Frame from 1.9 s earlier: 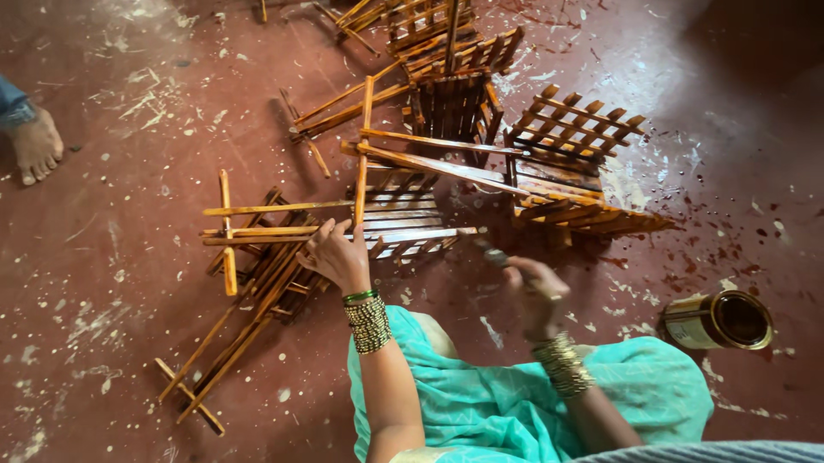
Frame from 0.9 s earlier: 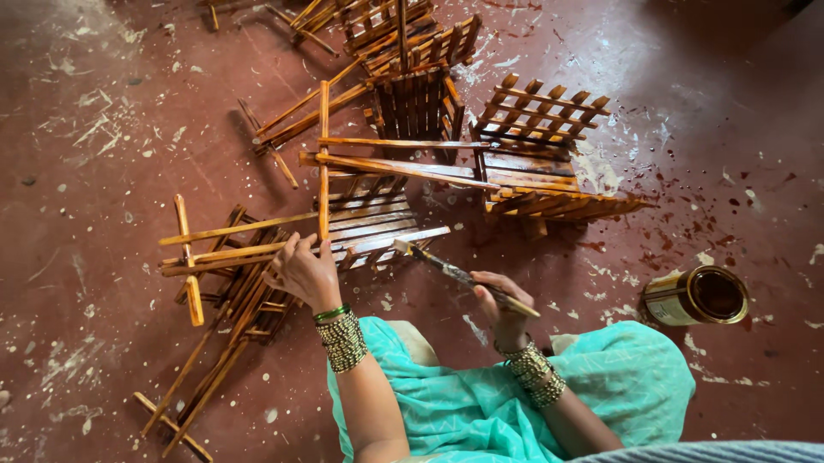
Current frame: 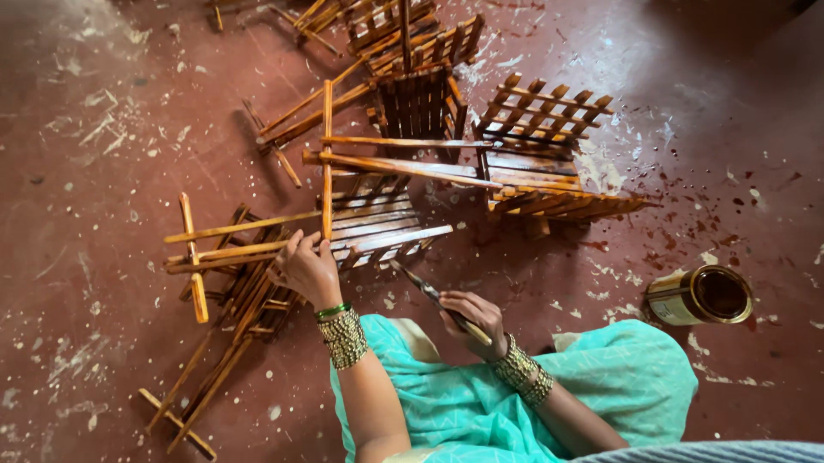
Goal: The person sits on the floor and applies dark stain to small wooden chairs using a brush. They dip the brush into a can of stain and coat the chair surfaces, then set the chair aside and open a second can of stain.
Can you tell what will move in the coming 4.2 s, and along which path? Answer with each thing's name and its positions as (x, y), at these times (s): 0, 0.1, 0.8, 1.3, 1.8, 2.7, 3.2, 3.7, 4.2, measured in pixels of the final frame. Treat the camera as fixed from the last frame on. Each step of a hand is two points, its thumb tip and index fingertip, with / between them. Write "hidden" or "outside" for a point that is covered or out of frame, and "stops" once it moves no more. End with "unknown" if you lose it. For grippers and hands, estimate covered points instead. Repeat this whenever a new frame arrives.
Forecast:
paintbrush: (440, 301) (428, 300) (371, 321) (345, 310) (273, 336) (2, 306) (73, 249) (31, 258) (8, 268)
small slatted wooden chair with long poles: (324, 237) (320, 236) (288, 245) (273, 243) (233, 261) (172, 258) (171, 243) stops
left hand: (327, 242)/(319, 237) (321, 243)/(314, 238) (291, 249)/(280, 245) (278, 249)/(266, 245) (224, 265)/(217, 262) (44, 343)/(49, 344) (36, 339)/(38, 355) (36, 334)/(33, 354) (76, 332)/(28, 338)
right hand: (443, 312)/(445, 301) (430, 308)/(430, 298) (374, 327)/(371, 320) (350, 322)/(341, 312) (279, 348)/(268, 336) (42, 287)/(12, 303) (76, 240)/(80, 236) (41, 259)/(36, 249) (17, 273)/outside

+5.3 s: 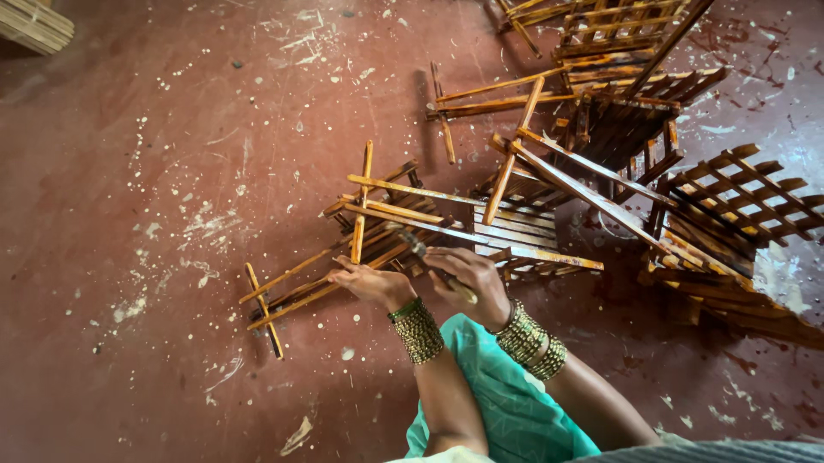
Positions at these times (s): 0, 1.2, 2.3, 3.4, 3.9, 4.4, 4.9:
paintbrush: (435, 264) (422, 215) (472, 226) (590, 263) (676, 253) (714, 282) outside
small slatted wooden chair with long poles: (476, 224) (472, 218) (485, 226) (509, 232) (540, 248) (548, 250) (581, 281)
left hand: (347, 270)/(327, 271) (337, 271)/(334, 265) (349, 277)/(343, 270) (371, 278)/(365, 271) (392, 291)/(385, 282) (401, 295)/(388, 288) (428, 334)/(410, 330)
right hand: (433, 275)/(426, 256) (431, 231)/(418, 211) (480, 244)/(470, 225) (591, 289)/(595, 267) (670, 281)/(673, 259) (710, 299)/(713, 278) outside

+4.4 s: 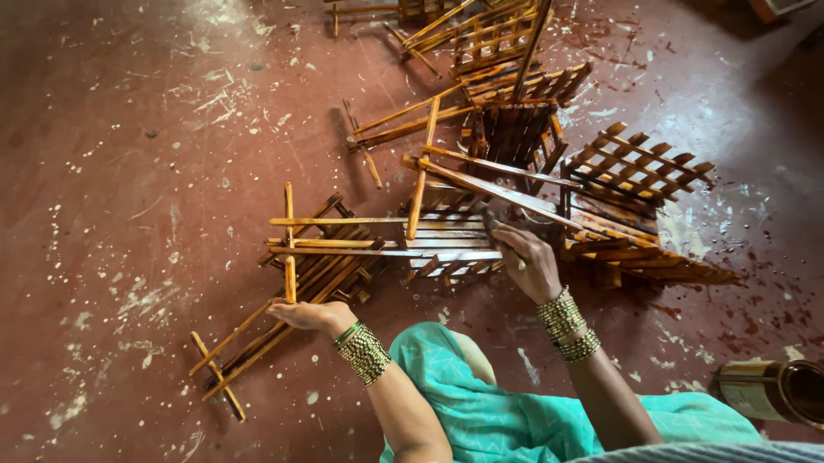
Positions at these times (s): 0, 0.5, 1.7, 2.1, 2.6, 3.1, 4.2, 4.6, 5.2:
paintbrush: (498, 233) (581, 277) (693, 372) (662, 392) (686, 429) (753, 453) outside outside outside
small slatted wooden chair with long poles: (406, 239) (415, 250) (428, 246) (426, 251) (439, 263) (442, 275) (463, 287) (466, 290) (500, 286)
left hand: (273, 307)/(269, 305) (293, 334)/(287, 337) (300, 281)/(277, 298) (299, 289)/(264, 309) (338, 326)/(296, 342) (356, 373)/(312, 390) (432, 384)/(373, 408) (421, 407)/(359, 435) (602, 373)/(511, 381)
right hand: (501, 247)/(495, 229) (580, 290)/(580, 270) (688, 388)/(695, 365) (666, 421)/(667, 394) (695, 459)/(695, 436) outside outside outside outside

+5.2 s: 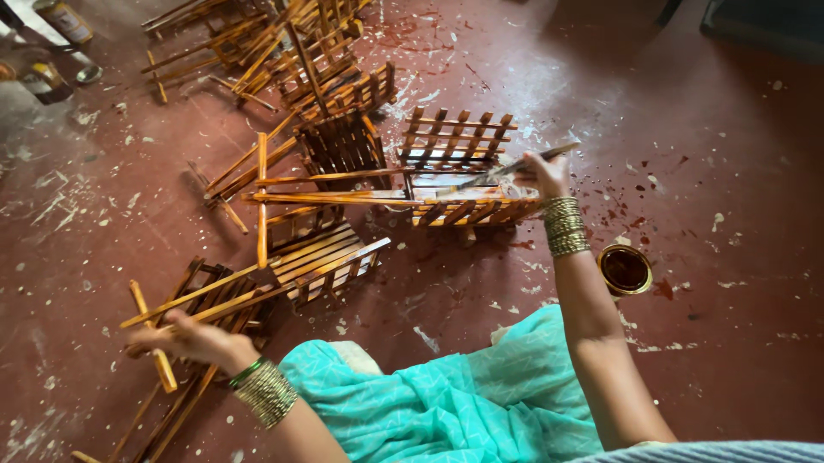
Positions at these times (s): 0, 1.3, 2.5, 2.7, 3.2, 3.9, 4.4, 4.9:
paintbrush: (510, 168) (598, 130) (679, 205) (674, 214) (672, 213) (741, 249) (712, 263) (751, 229)
small slatted wooden chair with long poles: (270, 274) (293, 236) stops
left hand: (165, 308)/(120, 340) (386, 183)/(353, 174) (393, 178)/(361, 160) (395, 182)/(364, 161) (414, 172)/(383, 150) (485, 155)/(429, 136) (396, 198)/(349, 174) (403, 165)/(360, 142)
right hand: (526, 150)/(524, 156) (616, 109)/(612, 117) (675, 213)/(681, 204) (664, 218)/(670, 208) (669, 215)/(676, 210) (743, 248)/(749, 242) (732, 265)/(733, 263) (791, 245)/(794, 241)

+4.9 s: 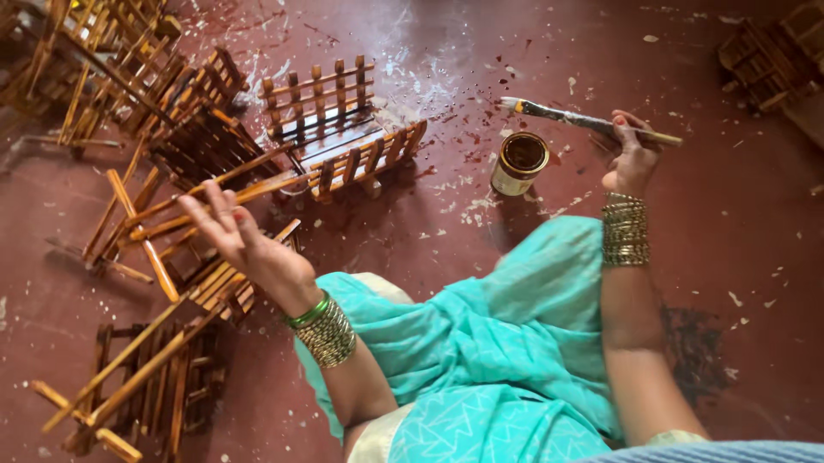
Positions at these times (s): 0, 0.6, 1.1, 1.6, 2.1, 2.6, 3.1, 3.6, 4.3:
paintbrush: (590, 122) (457, 153) (450, 162) (455, 156) (447, 140) (430, 152) (396, 171) (382, 189) (401, 172)
left hand: (234, 209)/(181, 200) (258, 182)/(225, 177) (181, 266)/(154, 259) (231, 221)/(197, 221) (250, 214)/(215, 211) (275, 195)/(234, 185) (274, 195)/(237, 186) (271, 197)/(232, 189) (272, 200)/(233, 194)
right hand: (622, 124)/(623, 119) (482, 152)/(478, 147) (456, 158)/(457, 152) (457, 152)/(459, 148) (437, 148)/(439, 136) (420, 157)/(417, 146) (399, 169)/(400, 159) (379, 196)/(373, 185) (392, 179)/(388, 169)

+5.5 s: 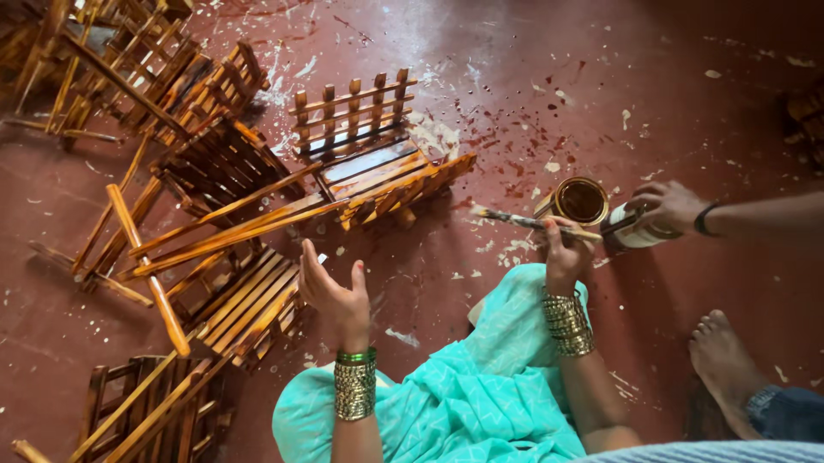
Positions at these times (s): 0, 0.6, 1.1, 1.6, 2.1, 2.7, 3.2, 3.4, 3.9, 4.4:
paintbrush: (536, 224) (619, 212) (582, 214) (588, 209) stops
stain can with gold lid: (640, 224) (640, 224) (640, 224) (659, 217) (658, 216) (670, 215) (647, 217) stops
left hand: (359, 261)/(303, 243) (351, 265)/(295, 247) (343, 273)/(294, 253) (473, 273)/(457, 239) (425, 276)/(394, 245) (422, 283)/(392, 253) (383, 278)/(347, 251) (353, 273)/(308, 248) (340, 276)/(295, 258) (341, 276)/(296, 257)
right hand: (552, 220)/(553, 217) (627, 202)/(626, 202) (590, 233)/(607, 205) (657, 225)/(668, 221) (641, 223)/(651, 223) (606, 221)/(618, 197) (634, 223)/(659, 195) (639, 219)/(662, 190) (635, 226)/(659, 190) (634, 219)/(645, 190)

